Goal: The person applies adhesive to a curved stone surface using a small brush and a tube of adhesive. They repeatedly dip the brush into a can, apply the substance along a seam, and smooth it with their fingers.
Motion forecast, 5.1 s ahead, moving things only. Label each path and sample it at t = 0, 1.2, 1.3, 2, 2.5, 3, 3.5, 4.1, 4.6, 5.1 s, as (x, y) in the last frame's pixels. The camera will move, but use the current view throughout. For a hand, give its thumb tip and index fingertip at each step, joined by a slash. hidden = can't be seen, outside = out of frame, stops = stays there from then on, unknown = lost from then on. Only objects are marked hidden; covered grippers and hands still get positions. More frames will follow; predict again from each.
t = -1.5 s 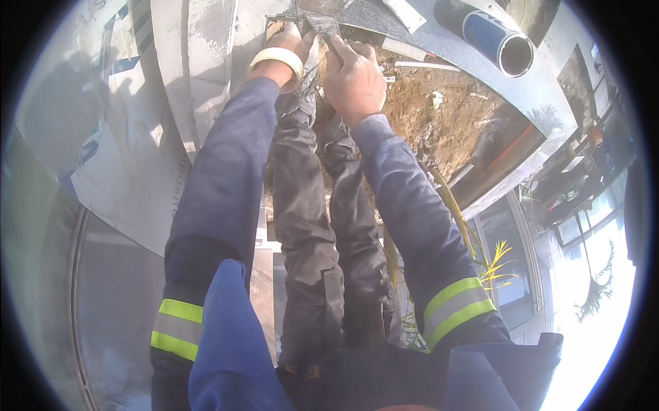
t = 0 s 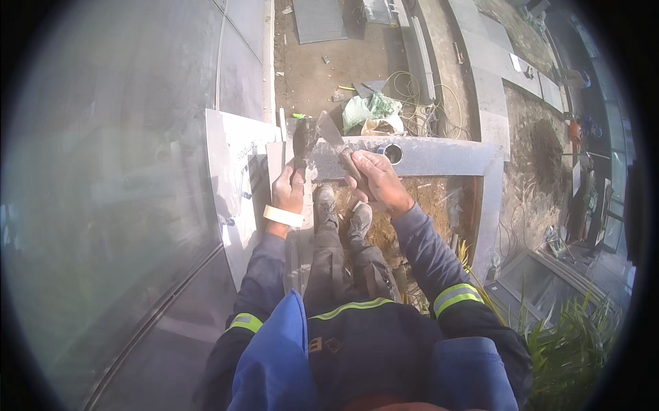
wide putty knife: (335, 139) (248, 85) (250, 130) (266, 95) (298, 104) (288, 169) (283, 182) (320, 205) (335, 177) (310, 197)
narrow putty knife: (302, 144) (264, 135) (245, 142) (273, 133) (296, 138) (275, 170) (308, 149) (266, 195) (318, 179) (279, 178)
left hand: (299, 172)/(290, 162) (279, 182)/(264, 162) (262, 183)/(250, 166) (265, 179)/(253, 158) (291, 186)/(282, 164) (274, 164)/(290, 166) (299, 204)/(312, 190) (259, 186)/(288, 185) (300, 202)/(316, 207) (295, 197)/(281, 184)
right hand: (355, 153)/(346, 169) (273, 131)/(276, 110) (273, 173)/(270, 148) (287, 136)/(281, 108) (308, 144)/(307, 113) (301, 194)/(300, 163) (313, 185)/(302, 193) (327, 237)/(339, 245) (338, 186)/(335, 214) (321, 216)/(321, 234)

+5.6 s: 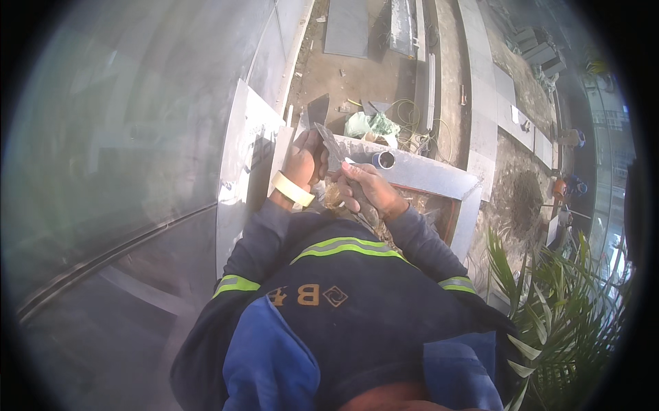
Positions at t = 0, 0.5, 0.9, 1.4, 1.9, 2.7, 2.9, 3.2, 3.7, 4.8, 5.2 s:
wide putty knife: (333, 150) (323, 139) (324, 147) (320, 138) (330, 138) (328, 133) (322, 127) (361, 109) (342, 115) (317, 144) (345, 116)
narrow putty knife: (317, 115) (316, 111) (321, 118) (314, 111) (314, 126) (304, 117) (316, 103) (339, 128) (315, 114) (309, 120) (320, 131)
left hand: (317, 133)/(325, 141) (313, 147)/(309, 147) (307, 156)/(305, 154) (307, 140)/(306, 133) (310, 157)/(299, 139) (305, 141)/(304, 130) (311, 134)/(313, 122) (323, 153)/(319, 133) (316, 142)/(304, 134) (297, 154)/(296, 151) (312, 156)/(301, 142)
right hand: (349, 156)/(336, 175) (330, 154)/(332, 175) (332, 159)/(331, 178) (325, 153)/(328, 172) (335, 153)/(337, 172) (338, 149)/(338, 171) (329, 146)/(328, 165) (369, 116)/(359, 140) (349, 128)/(341, 148) (327, 160)/(335, 179) (351, 133)/(357, 155)

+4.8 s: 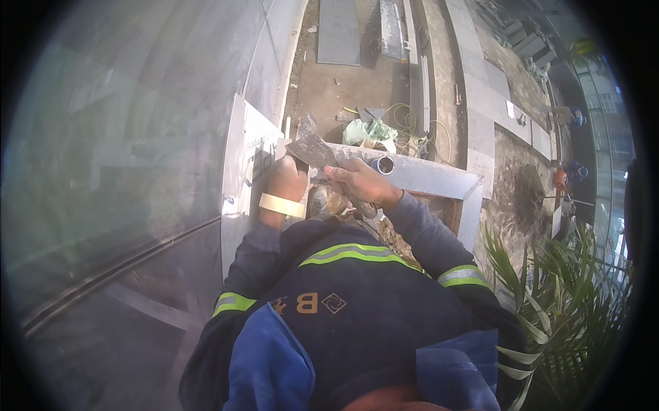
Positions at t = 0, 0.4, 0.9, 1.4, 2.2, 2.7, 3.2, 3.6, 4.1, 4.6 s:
wide putty knife: (315, 153) (341, 124) (325, 155) (309, 161) (318, 151) (301, 138) (290, 141) (291, 143) (306, 130) (322, 133)
narrow putty knife: (307, 130) (318, 140) (306, 130) (304, 124) (339, 134) (364, 122) (335, 129) (314, 140) (344, 94) (353, 100)
left hand: (297, 164)/(296, 162) (312, 165)/(300, 152) (305, 162)/(295, 154) (305, 164)/(297, 150) (327, 164)/(337, 161) (310, 147)/(321, 138) (307, 151)/(308, 152) (310, 162)/(312, 163) (316, 161)/(319, 158) (321, 165)/(321, 169)
right hand: (326, 168)/(335, 186) (348, 140)/(355, 162) (335, 168)/(341, 189) (319, 174)/(321, 196) (348, 167)/(345, 162) (362, 139)/(354, 144) (343, 131)/(342, 150) (332, 150)/(336, 166) (363, 112)/(351, 127) (364, 115)/(353, 131)

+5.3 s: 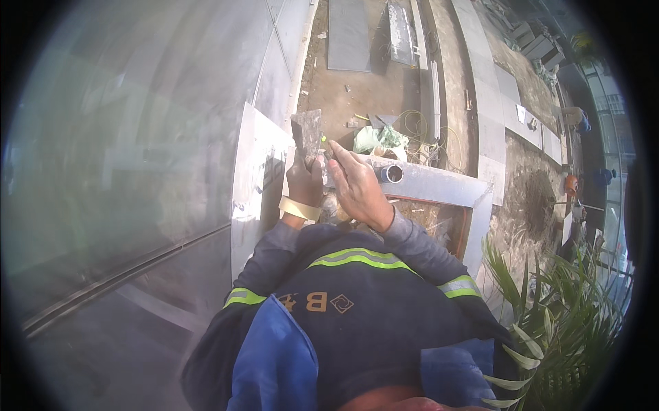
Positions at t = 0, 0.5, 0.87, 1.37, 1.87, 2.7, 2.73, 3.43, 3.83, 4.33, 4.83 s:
wide putty knife: (306, 135) (297, 137) (318, 145) (311, 149) (319, 144) hidden hidden (363, 197) (372, 195) (370, 194) (381, 179)
narrow putty knife: (327, 147) (313, 143) (344, 135) (342, 141) (350, 137) (435, 229) (439, 240) (402, 183) (400, 179) (397, 175) (410, 179)
left hand: (324, 158)/(314, 161) (315, 160)/(311, 159) (324, 174)/(311, 164) (311, 185)/(302, 159) (315, 176)/(309, 151) (264, 249)/(258, 249) (264, 254)/(258, 255) (370, 207)/(369, 212) (374, 200)/(375, 205) (372, 200)/(373, 205) (373, 185)/(369, 183)
right hand: (328, 167)/(331, 152) (327, 171)/(329, 154) (348, 155)/(349, 141) (352, 171)/(355, 149) (363, 152)/(366, 140) (419, 245)/(422, 244) (421, 253)/(424, 253) (409, 189)/(410, 191) (401, 179)/(404, 180) (402, 174)/(407, 179) (420, 186)/(421, 180)

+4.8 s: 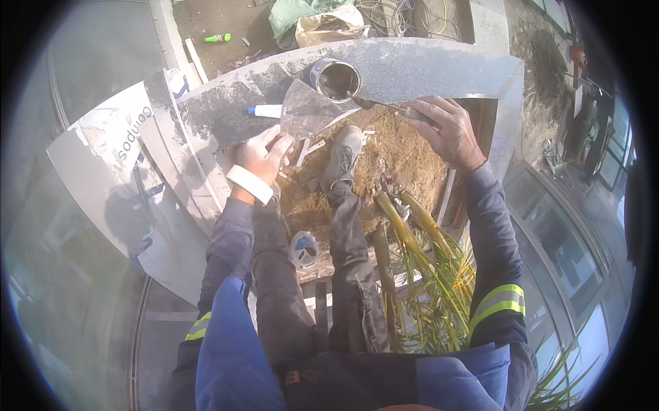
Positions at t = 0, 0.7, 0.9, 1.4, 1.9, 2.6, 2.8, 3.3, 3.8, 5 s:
wide putty knife: (305, 112) hidden hidden hidden hidden outside (148, 354) (174, 221) (165, 241) hidden
narrow putty knife: (379, 105) hidden hidden hidden hidden outside (166, 348) (145, 199) hidden hidden
white tube with blue cap: (267, 111) (267, 111) (267, 111) (267, 111) (267, 111) (267, 111) (267, 111) (264, 109) (234, 269) outside

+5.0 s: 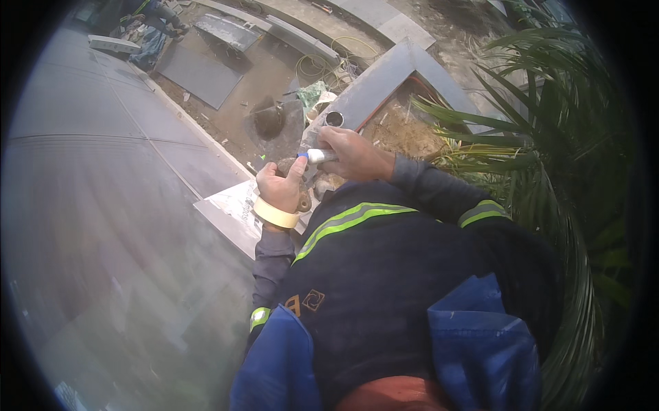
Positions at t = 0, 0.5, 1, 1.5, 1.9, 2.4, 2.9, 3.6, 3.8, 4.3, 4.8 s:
wide putty knife: (276, 132) (283, 133) (266, 134) (271, 134) (264, 139) (266, 138) (269, 139) (271, 138) (258, 148) (249, 141) (253, 138)
white tube with blue cap: (318, 156) (320, 159) (323, 144) (320, 154) (310, 145) (304, 115) (309, 114) (313, 111) (312, 120) (306, 149) (316, 157)
left hand: (301, 159)/(296, 164) (303, 158)/(296, 165) (294, 152)/(292, 153) (295, 158)/(288, 165) (289, 152)/(289, 165) (292, 157)/(284, 173) (296, 159)/(290, 165) (300, 159)/(289, 169) (283, 158)/(285, 164) (281, 161)/(280, 158) (281, 166)/(283, 163)
right hand: (320, 167)/(320, 148) (318, 175)/(319, 154) (327, 153)/(320, 146) (325, 173)/(314, 155) (318, 159)/(308, 141) (300, 127)/(298, 112) (295, 125)/(297, 113) (304, 128)/(309, 119) (305, 130)/(302, 121) (305, 163)/(295, 142) (299, 144)/(305, 161)

